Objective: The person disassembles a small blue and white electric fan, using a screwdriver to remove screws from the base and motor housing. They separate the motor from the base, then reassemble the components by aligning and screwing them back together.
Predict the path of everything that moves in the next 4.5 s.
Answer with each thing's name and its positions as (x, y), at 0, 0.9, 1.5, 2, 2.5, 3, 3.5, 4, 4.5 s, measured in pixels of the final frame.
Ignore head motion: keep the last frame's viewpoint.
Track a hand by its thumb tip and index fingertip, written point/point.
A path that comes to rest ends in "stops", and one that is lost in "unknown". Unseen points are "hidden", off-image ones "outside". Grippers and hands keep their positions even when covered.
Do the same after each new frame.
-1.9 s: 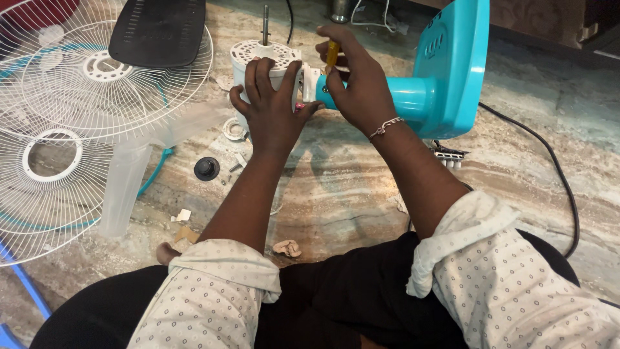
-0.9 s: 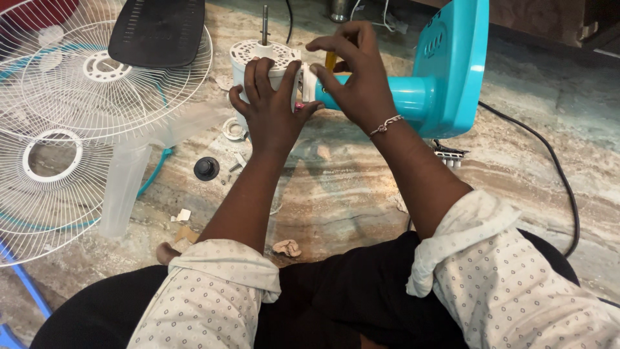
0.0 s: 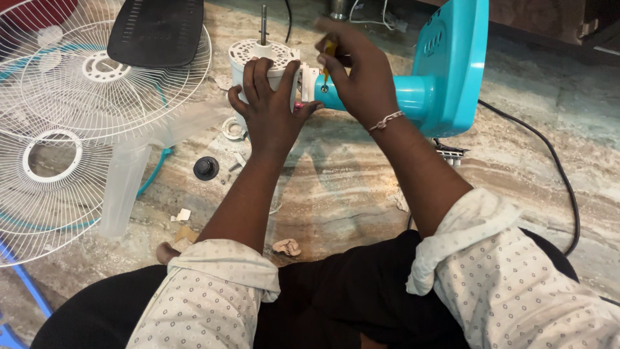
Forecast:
yellow-handled screwdriver: (328, 58) (330, 56) (332, 55) (331, 57) (311, 61) (330, 58) (372, 47) (364, 66) (364, 68)
right hand: (323, 62)/(320, 31) (330, 61)/(321, 22) (331, 62)/(313, 31) (318, 56)/(338, 28) (311, 70)/(300, 45) (328, 55)/(324, 27) (355, 52)/(354, 32) (352, 115)/(347, 70) (351, 113)/(346, 73)

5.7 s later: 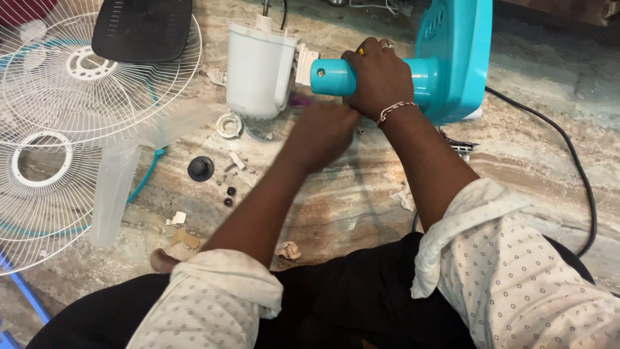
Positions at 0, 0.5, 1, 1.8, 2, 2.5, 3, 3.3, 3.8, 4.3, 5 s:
yellow-handled screwdriver: (361, 51) (361, 49) (356, 58) (354, 61) (355, 62) hidden hidden hidden hidden hidden hidden
white fan motor housing: (260, 72) (257, 69) (258, 73) (263, 71) (258, 82) (259, 94) (262, 92) (264, 93) (273, 95) (263, 99) (257, 96)
turquoise fan base with neck: (437, 66) (439, 65) (433, 72) (434, 65) (435, 64) (436, 75) (446, 83) (447, 83) (456, 91) (456, 89) (451, 86)
metal pivot bolt: (321, 73) (319, 71) (317, 78) (316, 82) (315, 87) hidden hidden hidden hidden hidden hidden
small metal nut: (359, 131) (357, 134) (270, 145) hidden hidden hidden hidden hidden hidden hidden hidden
left hand: (345, 128)/(347, 126) (346, 144)/(348, 148) (265, 157)/(271, 151) (297, 78)/(244, 39) (285, 81)/(221, 44) (289, 111)/(239, 82) (291, 115)/(245, 82) (292, 118)/(247, 83) (297, 122)/(256, 80) (330, 138)/(328, 117) (325, 125)/(319, 116)
right hand: (350, 98)/(344, 64) (350, 97)/(345, 61) (345, 104)/(341, 68) (348, 102)/(340, 66) (348, 102)/(340, 68) (323, 122)/(338, 83) (328, 132)/(326, 95) (331, 137)/(328, 100) (336, 142)/(331, 105) (336, 138)/(331, 109) (332, 133)/(326, 99)

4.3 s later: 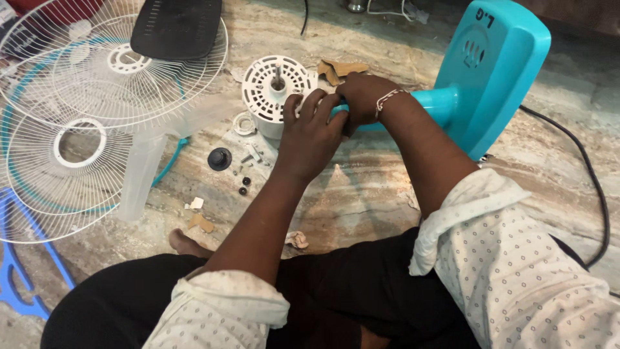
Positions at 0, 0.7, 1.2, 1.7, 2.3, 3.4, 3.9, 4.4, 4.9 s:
white fan motor housing: (277, 97) (272, 94) (268, 93) (265, 94) (267, 94) (267, 91) (270, 91) (268, 91) (264, 93)
left hand: (343, 137)/(342, 116) (338, 123)/(332, 114) (335, 115)/(330, 111) (334, 122)/(328, 108) (334, 122)/(335, 106) (329, 129)/(331, 119) (342, 120)/(333, 114) (339, 117)/(333, 110) (333, 121)/(331, 105)
right hand: (349, 137)/(344, 109) (345, 132)/(339, 98) (341, 130)/(338, 96) (342, 128)/(334, 94) (342, 128)/(336, 100) (340, 135)/(338, 96) (342, 132)/(339, 94) (342, 128)/(339, 100) (339, 119)/(334, 96)

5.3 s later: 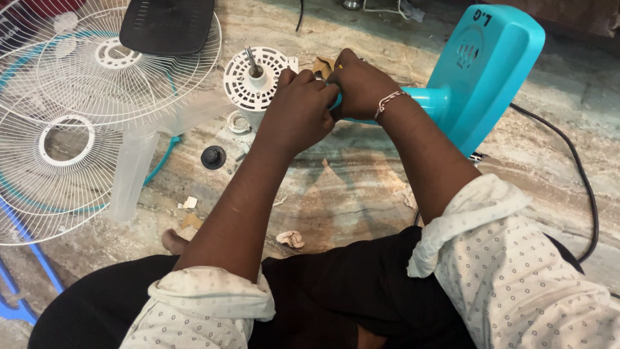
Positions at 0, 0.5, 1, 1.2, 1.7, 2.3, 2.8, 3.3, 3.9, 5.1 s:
turquoise fan base with neck: (465, 87) (461, 89) (452, 91) (453, 93) (454, 94) (452, 91) (454, 92) (459, 92) (468, 84) (488, 80)
metal pivot bolt: hidden (316, 109) (255, 103) (246, 132) (244, 156) (239, 164) stops
left hand: (325, 114)/(329, 103) (320, 109)/(328, 90) (268, 115)/(266, 103) (241, 135)/(238, 129) (239, 154)/(239, 147) (222, 104)/(221, 94) (287, 111)/(252, 57) (276, 112)/(248, 66) (251, 97)/(224, 61) (255, 102)/(229, 65)
right hand: (330, 122)/(329, 93) (325, 119)/(326, 93) (323, 121)/(323, 89) (324, 122)/(324, 92) (324, 124)/(324, 91) (323, 124)/(324, 93) (326, 126)/(326, 91) (332, 128)/(331, 89) (361, 130)/(354, 93) (375, 99)/(381, 67)

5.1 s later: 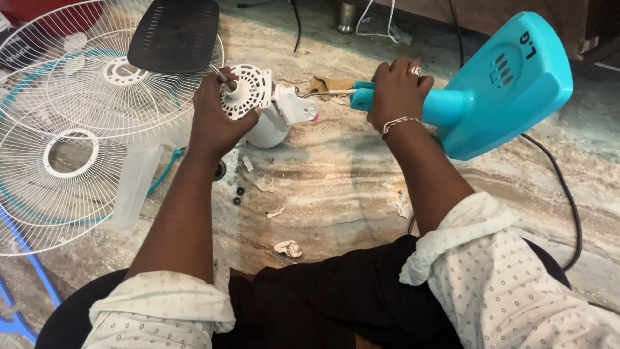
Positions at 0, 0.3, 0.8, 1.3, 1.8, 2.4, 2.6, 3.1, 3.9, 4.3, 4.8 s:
yellow-handled screwdriver: hidden hidden hidden (324, 54) (318, 62) (300, 74) (299, 76) (299, 78) (288, 80) (275, 84) (274, 84)
white fan motor housing: (254, 103) (255, 103) (262, 106) (268, 107) (280, 110) (290, 112) stops
turquoise fan base with neck: (484, 94) (479, 85) (464, 94) (461, 98) stops
left hand: (257, 114)/(232, 79) (262, 117)/(236, 79) (275, 122)/(242, 74) (290, 126)/(250, 78) (298, 131)/(259, 81) (313, 131)/(274, 85) (313, 129)/(275, 83) (313, 128)/(275, 82) (314, 129)/(272, 74) (313, 127)/(260, 70) (310, 129)/(265, 73)
right hand: (374, 111)/(380, 80) (381, 109)/(379, 98) (358, 108)/(355, 76) (315, 68)/(314, 28) (306, 60)/(314, 22) (285, 78)/(297, 40) (284, 82)/(297, 46) (280, 88)/(296, 53) (274, 83)/(283, 41) (273, 86)/(261, 48) (273, 90)/(254, 63)

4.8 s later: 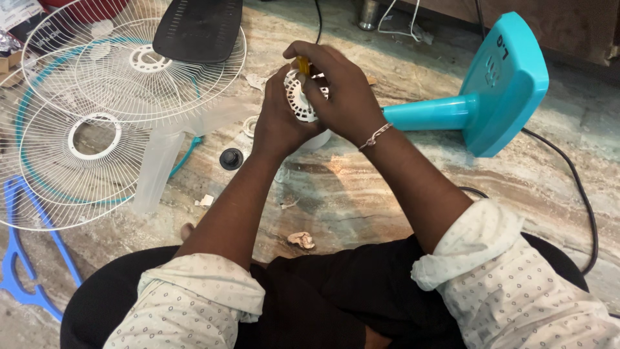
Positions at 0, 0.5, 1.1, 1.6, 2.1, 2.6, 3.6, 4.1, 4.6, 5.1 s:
yellow-handled screwdriver: (304, 74) (310, 76) (303, 80) (310, 76) (310, 76) (315, 73) stops
right hand: (302, 81)/(288, 52) (312, 66)/(303, 29) (307, 79)/(286, 39) (312, 75)/(297, 35) (315, 73)/(299, 34) (322, 71)/(309, 33) (318, 66)/(311, 33) (318, 65)/(316, 24) (315, 68)/(308, 31) (316, 67)/(309, 30)

